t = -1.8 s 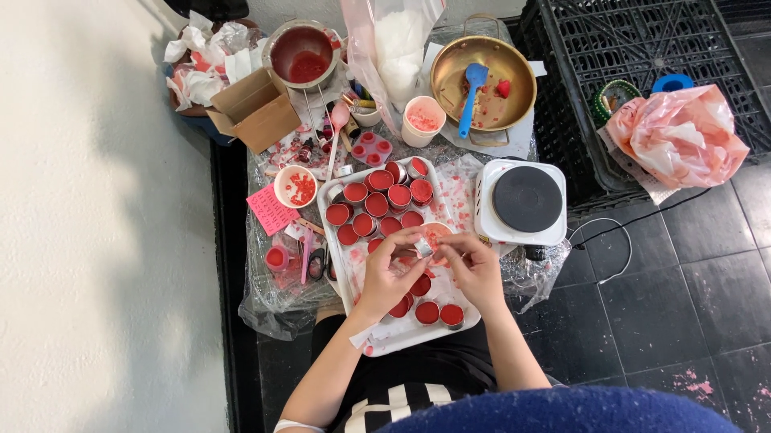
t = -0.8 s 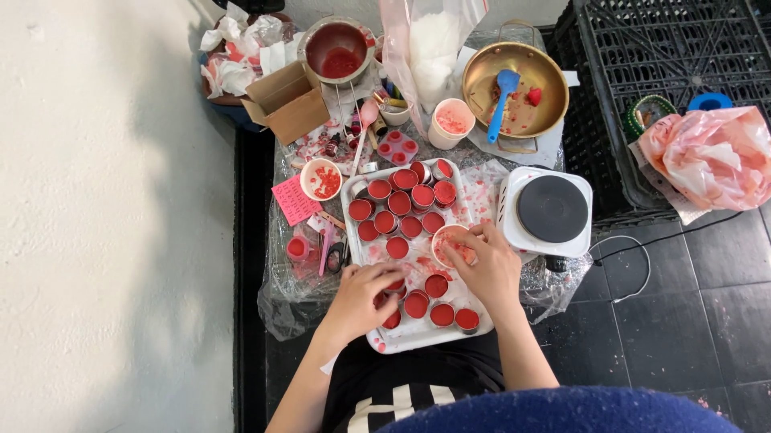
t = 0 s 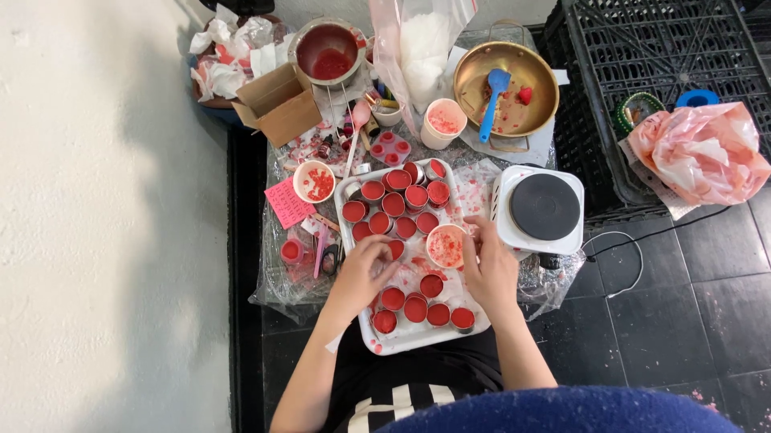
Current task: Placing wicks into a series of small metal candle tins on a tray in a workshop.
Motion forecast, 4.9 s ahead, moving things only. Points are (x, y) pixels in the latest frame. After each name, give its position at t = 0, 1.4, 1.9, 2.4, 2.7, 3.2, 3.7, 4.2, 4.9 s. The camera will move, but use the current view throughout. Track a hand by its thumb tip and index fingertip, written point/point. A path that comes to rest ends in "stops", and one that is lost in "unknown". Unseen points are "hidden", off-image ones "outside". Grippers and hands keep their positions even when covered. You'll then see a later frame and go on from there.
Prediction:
small metal tin of red wax: (394, 249) (417, 228) (419, 234) (419, 237) (420, 241) (422, 243) (412, 238) stops
left hand: (398, 266)/(387, 260) (404, 218)/(416, 223) (405, 223)/(424, 228) (407, 227)/(421, 234) (411, 230)/(424, 239) (418, 234)/(430, 242) (414, 240)/(419, 232) (414, 239)/(420, 233) (418, 243)/(424, 238)
right hand: (468, 237)/(470, 221) (447, 251)/(446, 241) (440, 243)/(438, 232) (441, 247)/(440, 238) stops

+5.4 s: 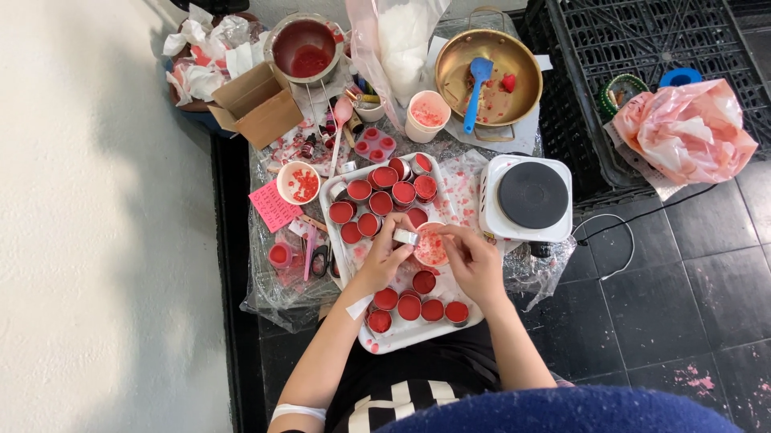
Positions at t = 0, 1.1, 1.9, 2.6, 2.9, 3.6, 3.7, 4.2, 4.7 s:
small metal tin of red wax: (405, 237) (422, 243) (435, 239) (397, 279) stops
small metal tin of red wax: (369, 225) (369, 225) (369, 225) (369, 225) (364, 223) (385, 242) (389, 244) (357, 243) (385, 233)
small metal tin of red wax: hidden hidden hidden hidden hidden (397, 241) (404, 248) (392, 229) (395, 223)
left hand: (410, 248)/(409, 229) (419, 244)/(416, 222) (435, 257)/(427, 224) (394, 292)/(384, 271) (367, 243)/(359, 222) (395, 257)/(385, 247) (399, 257)/(390, 246) (337, 232)/(347, 224) (386, 250)/(377, 223)
right hand: (446, 241)/(442, 231) (438, 252)/(439, 231) (440, 230)/(442, 230) (445, 243)/(434, 231) (442, 243)/(434, 229) (406, 269)/(412, 226) (404, 267)/(400, 231) (388, 249)/(386, 215) (401, 231)/(399, 208)

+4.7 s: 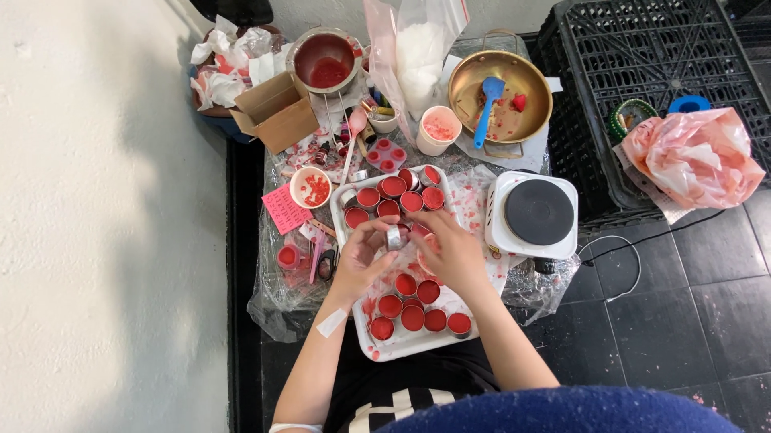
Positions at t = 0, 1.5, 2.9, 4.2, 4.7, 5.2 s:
small metal tin of red wax: (395, 238) (432, 249) stops
left hand: (395, 255)/(388, 228) (437, 258)/(438, 240) (439, 261)/(438, 231) (431, 256)/(437, 222) (440, 268)/(430, 222) (436, 265)/(422, 217)
right hand: (411, 237)/(410, 214) (447, 260)/(442, 250) (448, 259)/(446, 251) (461, 251)/(453, 237) (448, 253)/(448, 245) (445, 256)/(449, 248)

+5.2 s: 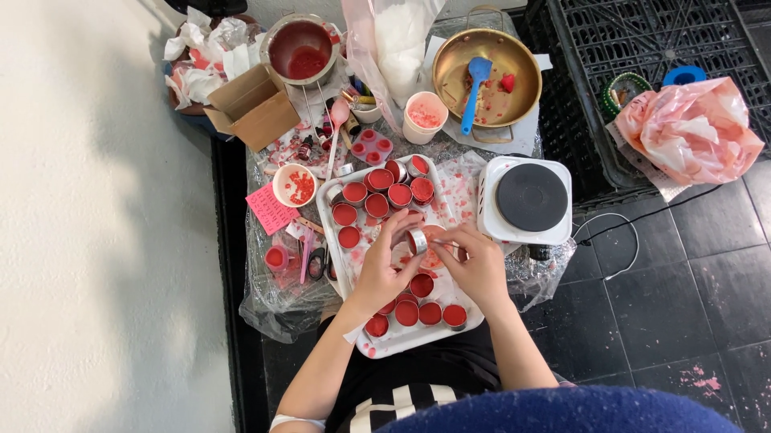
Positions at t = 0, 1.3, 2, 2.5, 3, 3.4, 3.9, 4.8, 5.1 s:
left hand: (425, 257)/(407, 209) (422, 251)/(423, 236) (425, 253)/(423, 240) (415, 253)/(415, 239) (420, 252)/(420, 235) (429, 257)/(425, 236) (435, 254)/(433, 233) (392, 228)/(407, 206) (390, 225)/(413, 221)
right hand: (434, 247)/(437, 239) (435, 245)/(432, 237) (437, 247)/(432, 239) (428, 254)/(421, 248) (433, 250)/(426, 243) (436, 248)/(431, 241) (447, 253)/(439, 246) (435, 250)/(443, 242) (435, 249)/(436, 240)

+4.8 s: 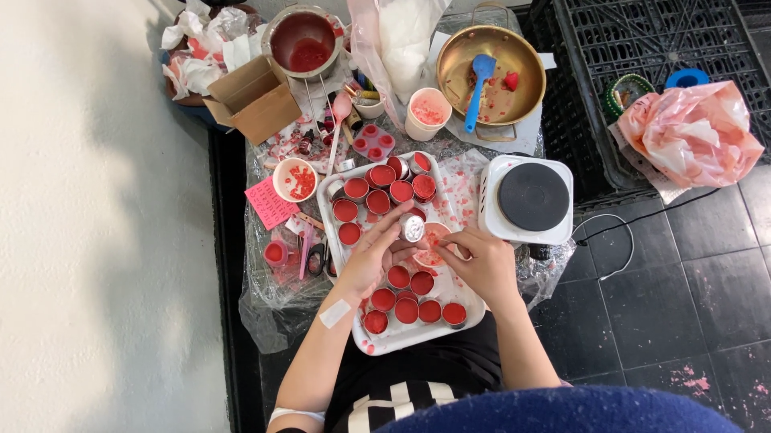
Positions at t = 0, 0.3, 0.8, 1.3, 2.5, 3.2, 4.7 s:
small metal tin of red wax: (412, 227) (410, 232) (408, 240) (414, 244) (419, 243) (426, 243) (418, 235)
left hand: (395, 225)/(410, 203) (392, 223)/(415, 219) (392, 222)/(419, 227) (402, 229)/(425, 227) (420, 247)/(429, 230) (429, 254)/(432, 228) (431, 249)/(418, 223)

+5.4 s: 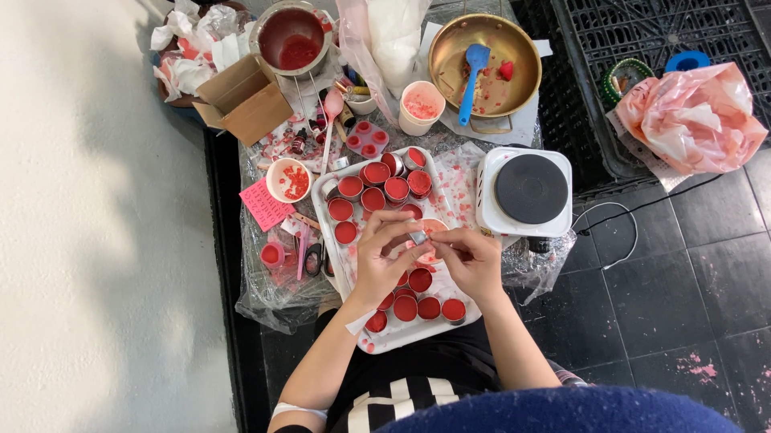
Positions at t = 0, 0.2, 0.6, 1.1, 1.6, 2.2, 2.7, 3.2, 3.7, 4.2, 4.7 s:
small metal tin of red wax: (418, 237) (414, 235) (401, 230) (399, 228) (404, 233) (416, 230) (413, 233) (415, 231) (418, 230) (412, 227) (412, 233)
left hand: (427, 249)/(421, 227) (423, 248)/(417, 223) (386, 226)/(401, 211) (384, 235)/(399, 205) (408, 248)/(402, 218) (420, 245)/(417, 209) (426, 251)/(421, 213) (427, 249)/(421, 214) (426, 247)/(422, 213) (417, 247)/(413, 209) (417, 251)/(409, 221)

